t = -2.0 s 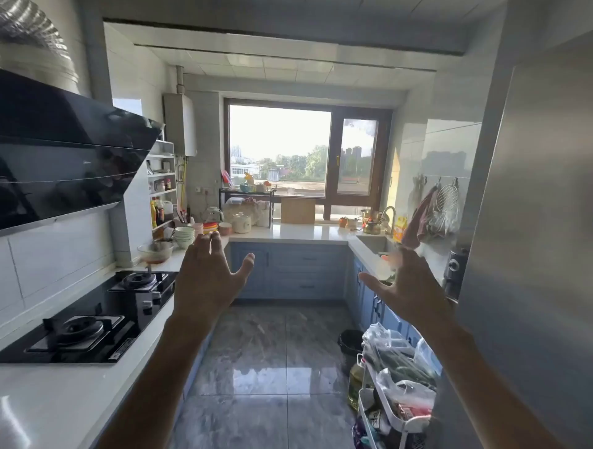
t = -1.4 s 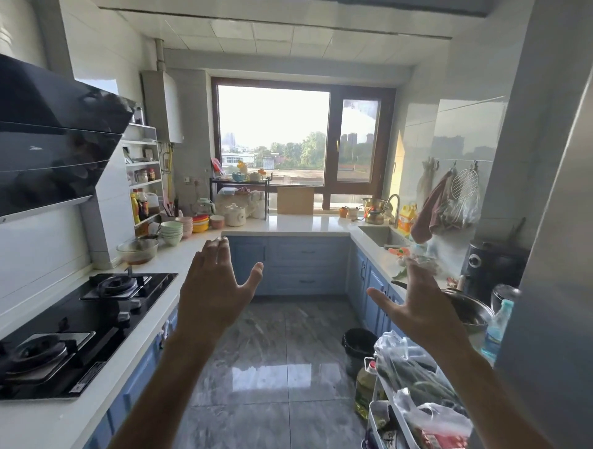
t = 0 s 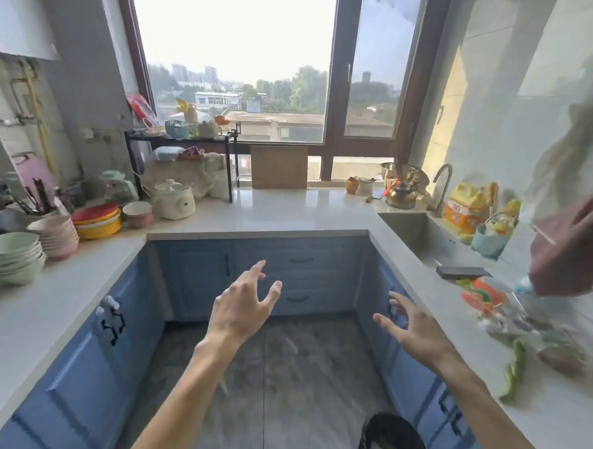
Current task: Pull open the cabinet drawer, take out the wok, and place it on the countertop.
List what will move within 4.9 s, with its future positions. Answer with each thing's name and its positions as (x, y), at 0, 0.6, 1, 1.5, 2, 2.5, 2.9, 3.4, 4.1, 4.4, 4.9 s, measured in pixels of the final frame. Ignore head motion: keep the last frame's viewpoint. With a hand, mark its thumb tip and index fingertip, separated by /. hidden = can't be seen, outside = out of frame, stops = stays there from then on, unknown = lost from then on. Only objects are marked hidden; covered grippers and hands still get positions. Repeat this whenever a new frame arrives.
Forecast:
blue cabinet drawer with wire rack: (298, 259) (298, 259) (298, 259) (299, 260) (303, 275) (307, 298) (312, 284) stops
black wok with long handle: hidden hidden hidden hidden (317, 271) (317, 271) (317, 271) (317, 271) (317, 277) (320, 269) (326, 238)
left hand: (279, 279)/(264, 257) (297, 248)/(294, 246) (296, 264)/(295, 258) (298, 266)/(297, 266) (303, 291)/(304, 291) (305, 316)/(306, 314) (309, 303)/(311, 299) (289, 268)/(293, 263) (271, 293)/(277, 286) (270, 276)/(275, 271) (270, 243)/(277, 237)
right hand: (373, 314)/(388, 292) (323, 257)/(322, 252) (306, 262)/(306, 260) (305, 265)/(305, 266) (311, 290)/(311, 292) (315, 313)/(313, 313) (322, 310)/(319, 312) (351, 257)/(349, 255) (355, 273)/(348, 269) (358, 267)/(353, 263) (364, 234)/(363, 232)

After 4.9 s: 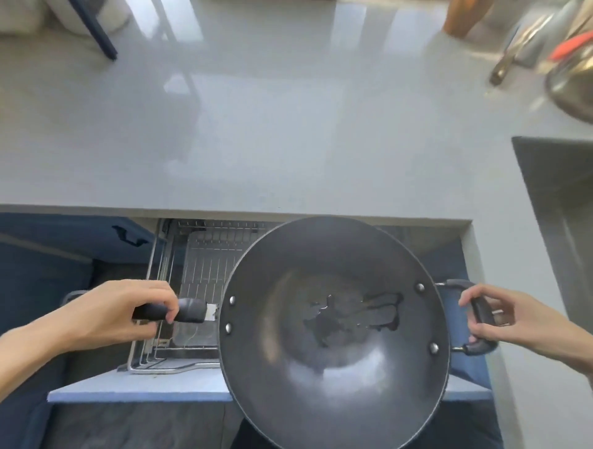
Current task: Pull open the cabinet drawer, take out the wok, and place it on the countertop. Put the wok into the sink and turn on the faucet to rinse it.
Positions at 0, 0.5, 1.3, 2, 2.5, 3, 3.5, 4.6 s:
blue cabinet drawer with wire rack: (199, 356) (199, 356) (199, 356) (199, 356) (274, 361) (269, 333) (283, 265) (271, 215)
black wok with long handle: (334, 333) (336, 156) (335, 122) (336, 140) stops
left hand: (150, 331)/(166, 324) (178, 144)/(195, 133) (194, 111)/(203, 96) outside (269, 401)/(270, 378) (271, 367)/(273, 363) (276, 294)/(274, 291) (201, 236)/(208, 215)
right hand: (471, 334)/(466, 315) (466, 164)/(456, 144) (443, 128)/(444, 113) outside (291, 404)/(292, 382) (294, 364)/(294, 358) (293, 293)/(292, 290) (361, 250)/(362, 247)

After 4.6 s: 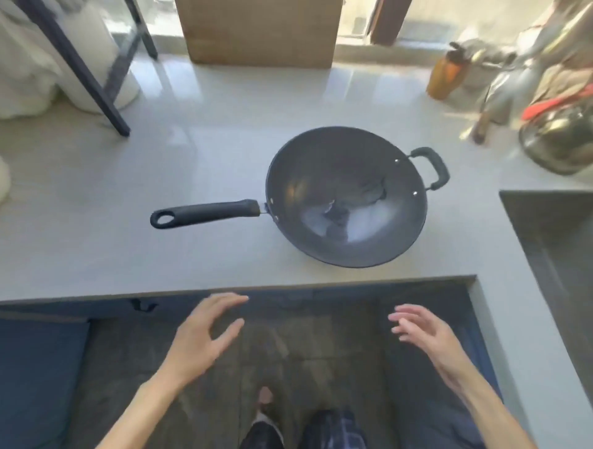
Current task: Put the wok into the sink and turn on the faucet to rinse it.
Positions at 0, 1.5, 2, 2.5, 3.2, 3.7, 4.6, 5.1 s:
black wok with long handle: (346, 196) (510, 229) (579, 311) (555, 331) (529, 342) (511, 356) (537, 345) (545, 341)
left hand: (242, 325)/(246, 302) (437, 123)/(474, 121) (556, 193)/outside (538, 225)/(564, 240) (508, 245)/(529, 259) outside (498, 249)/(514, 249) (519, 241)/(531, 245)
right hand: (398, 332)/(392, 320) outside outside outside outside outside outside outside

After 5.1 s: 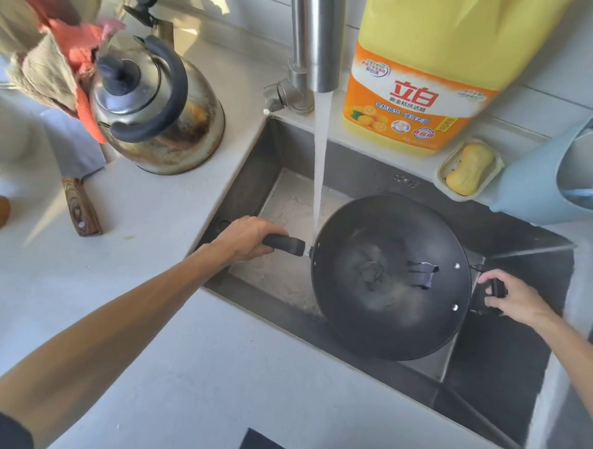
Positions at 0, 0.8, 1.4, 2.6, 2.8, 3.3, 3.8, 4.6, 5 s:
black wok with long handle: (390, 277) (374, 277) (290, 267) (324, 248) (323, 251) (331, 259) (339, 253) (340, 244) (345, 265)
left hand: (273, 249)/(286, 236) (227, 245)/(245, 228) (110, 261)/(122, 236) (155, 234)/(172, 207) (155, 238)/(169, 215) (156, 213)/(176, 181) (173, 228)/(182, 207) (172, 216)/(190, 191) (180, 224)/(195, 205)
right hand: (492, 305)/(478, 284) (501, 299)/(489, 279) (437, 264)/(426, 240) (483, 261)/(472, 233) (481, 252)/(467, 224) (483, 290)/(475, 266) (496, 269)/(483, 240) (494, 277)/(487, 252) (500, 288)/(485, 260)

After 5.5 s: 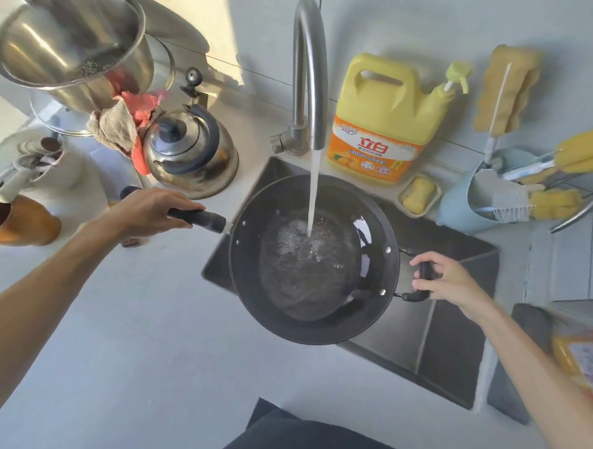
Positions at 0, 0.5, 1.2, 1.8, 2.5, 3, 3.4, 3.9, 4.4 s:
black wok with long handle: (314, 259) (334, 265) (316, 257) (340, 284) (343, 259) (341, 243) (330, 236) (335, 228) (329, 225)
left hand: (188, 227)/(206, 208) (208, 241)/(221, 226) (188, 221)/(207, 203) (212, 244)/(229, 234) (218, 229)/(235, 214) (218, 225)/(229, 209) (208, 230)/(218, 212) (206, 235)/(218, 222) (200, 246)/(202, 236)
right hand: (416, 288)/(411, 270) (448, 279)/(434, 257) (420, 293)/(412, 273) (456, 296)/(440, 279) (454, 283)/(441, 265) (444, 270)/(437, 251) (425, 266)/(425, 258) (433, 264)/(428, 262) (434, 255)/(430, 256)

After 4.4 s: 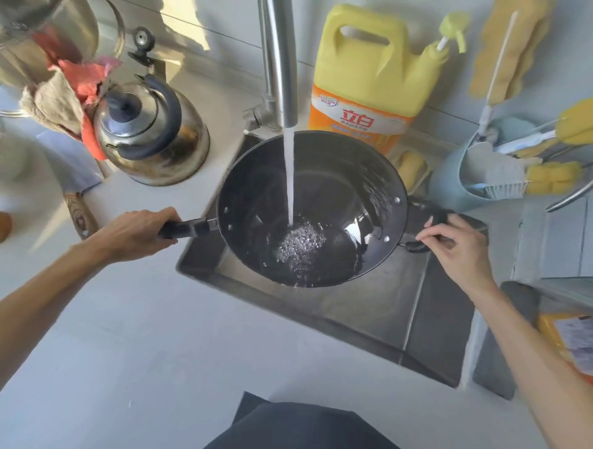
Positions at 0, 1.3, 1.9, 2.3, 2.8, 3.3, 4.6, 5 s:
black wok with long handle: (312, 209) (305, 230) (310, 215) (311, 209) (311, 208) (306, 227) (295, 251) (293, 247)
left hand: (173, 237)/(174, 226) (173, 262)/(175, 249) (177, 256)/(175, 256) (195, 247)/(184, 266) (187, 245)/(180, 249) (187, 252)/(170, 261) (171, 247)/(162, 245) (169, 246)/(170, 237)
right hand: (424, 237)/(419, 238) (411, 239)/(424, 213) (413, 239)/(419, 225) (414, 239)/(421, 225) (411, 232)/(418, 223) (415, 232)/(420, 231) (401, 246)/(395, 222) (398, 242)/(393, 218)

